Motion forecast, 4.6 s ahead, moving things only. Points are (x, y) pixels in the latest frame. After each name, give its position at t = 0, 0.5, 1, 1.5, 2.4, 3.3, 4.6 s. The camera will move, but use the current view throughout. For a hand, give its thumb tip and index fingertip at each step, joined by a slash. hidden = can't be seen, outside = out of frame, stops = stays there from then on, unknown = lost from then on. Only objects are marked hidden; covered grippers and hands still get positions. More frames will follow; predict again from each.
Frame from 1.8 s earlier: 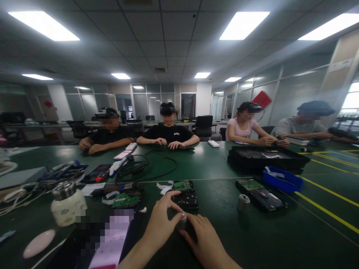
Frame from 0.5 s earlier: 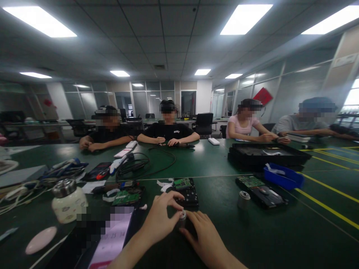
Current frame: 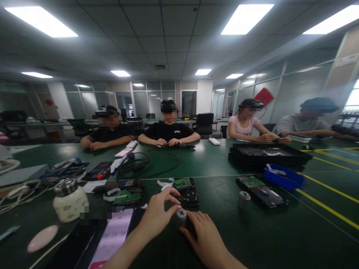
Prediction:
left hand: (177, 205)/(179, 195) (153, 228)/(162, 217) (174, 206)/(178, 201) (180, 210)/(187, 211) (181, 211)/(183, 189) (154, 218)/(166, 205) (178, 209)/(186, 215)

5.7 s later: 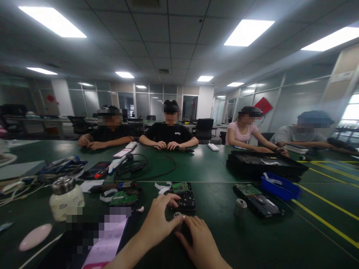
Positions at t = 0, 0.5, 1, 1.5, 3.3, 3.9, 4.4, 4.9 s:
left hand: (179, 217)/(181, 200) (182, 217)/(183, 210) (150, 231)/(159, 230) (143, 245)/(153, 231) (180, 211)/(179, 200) (165, 222)/(165, 224) (169, 216)/(171, 216) (177, 213)/(179, 213)

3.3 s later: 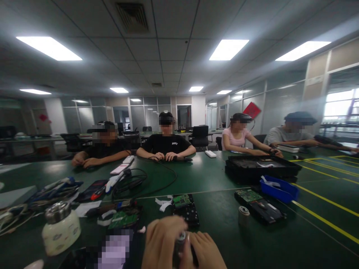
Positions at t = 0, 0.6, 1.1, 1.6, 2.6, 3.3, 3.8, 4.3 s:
left hand: (181, 228)/(179, 215) (166, 242)/(166, 244) (170, 234)/(173, 233) (179, 230)/(180, 229) (183, 237)/(182, 231) (180, 234)/(174, 224) (178, 233)/(179, 231) (171, 235)/(172, 230)

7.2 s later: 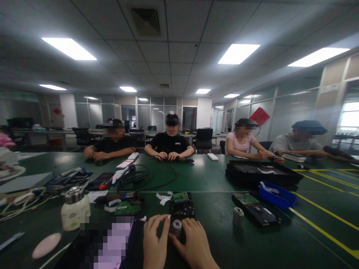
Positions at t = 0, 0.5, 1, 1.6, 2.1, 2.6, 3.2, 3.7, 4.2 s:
left hand: (170, 222)/(170, 221) (165, 239)/(165, 237) (178, 220)/(178, 218) (177, 220)/(178, 219) (178, 224)/(180, 218) (179, 236)/(182, 221) (179, 233)/(179, 221) (178, 230)/(177, 218) (177, 235)/(179, 217)
right hand: (176, 233)/(179, 228) (175, 232)/(179, 228) (177, 233)/(178, 226) (177, 234)/(178, 225) (178, 236)/(177, 223) (187, 229)/(180, 218) (191, 219)/(188, 219) unknown

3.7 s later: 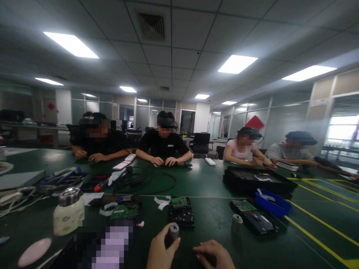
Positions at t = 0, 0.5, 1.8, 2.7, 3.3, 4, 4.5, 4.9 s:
left hand: (177, 238)/(176, 224) (175, 243)/(178, 224) (176, 237)/(176, 219) (160, 230)/(162, 232) (152, 249)/(154, 240) (153, 241)/(157, 239) (150, 239)/(155, 239) (146, 239)/(152, 242)

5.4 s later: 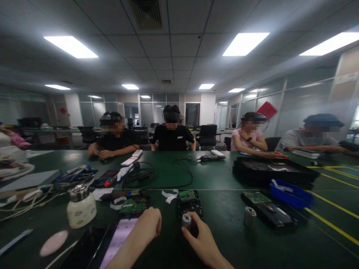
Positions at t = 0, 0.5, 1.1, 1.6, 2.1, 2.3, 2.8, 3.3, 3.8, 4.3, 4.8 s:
small silver metal cylinder: (186, 222) (186, 222) (186, 222) (181, 227) (180, 231) (179, 231) (180, 230) (180, 230) (184, 225) (185, 226) (182, 225)
left hand: (155, 232)/(160, 236) (152, 231)/(163, 231) (153, 230)/(166, 231) (165, 220)/(173, 219) (178, 221)/(184, 225) (177, 218)/(183, 223) (177, 224)/(186, 217) (178, 225)/(182, 208) (170, 226)/(174, 219) (156, 253)/(165, 242) (176, 214)/(183, 220)
right hand: (185, 228)/(183, 219) (185, 228)/(183, 219) (185, 229)/(183, 219) (182, 236)/(180, 222) (179, 241)/(177, 225) (179, 239)/(177, 224) (179, 240)/(177, 224) (179, 240)/(177, 225) (184, 231)/(184, 220) (185, 230)/(185, 219) (183, 234)/(180, 220)

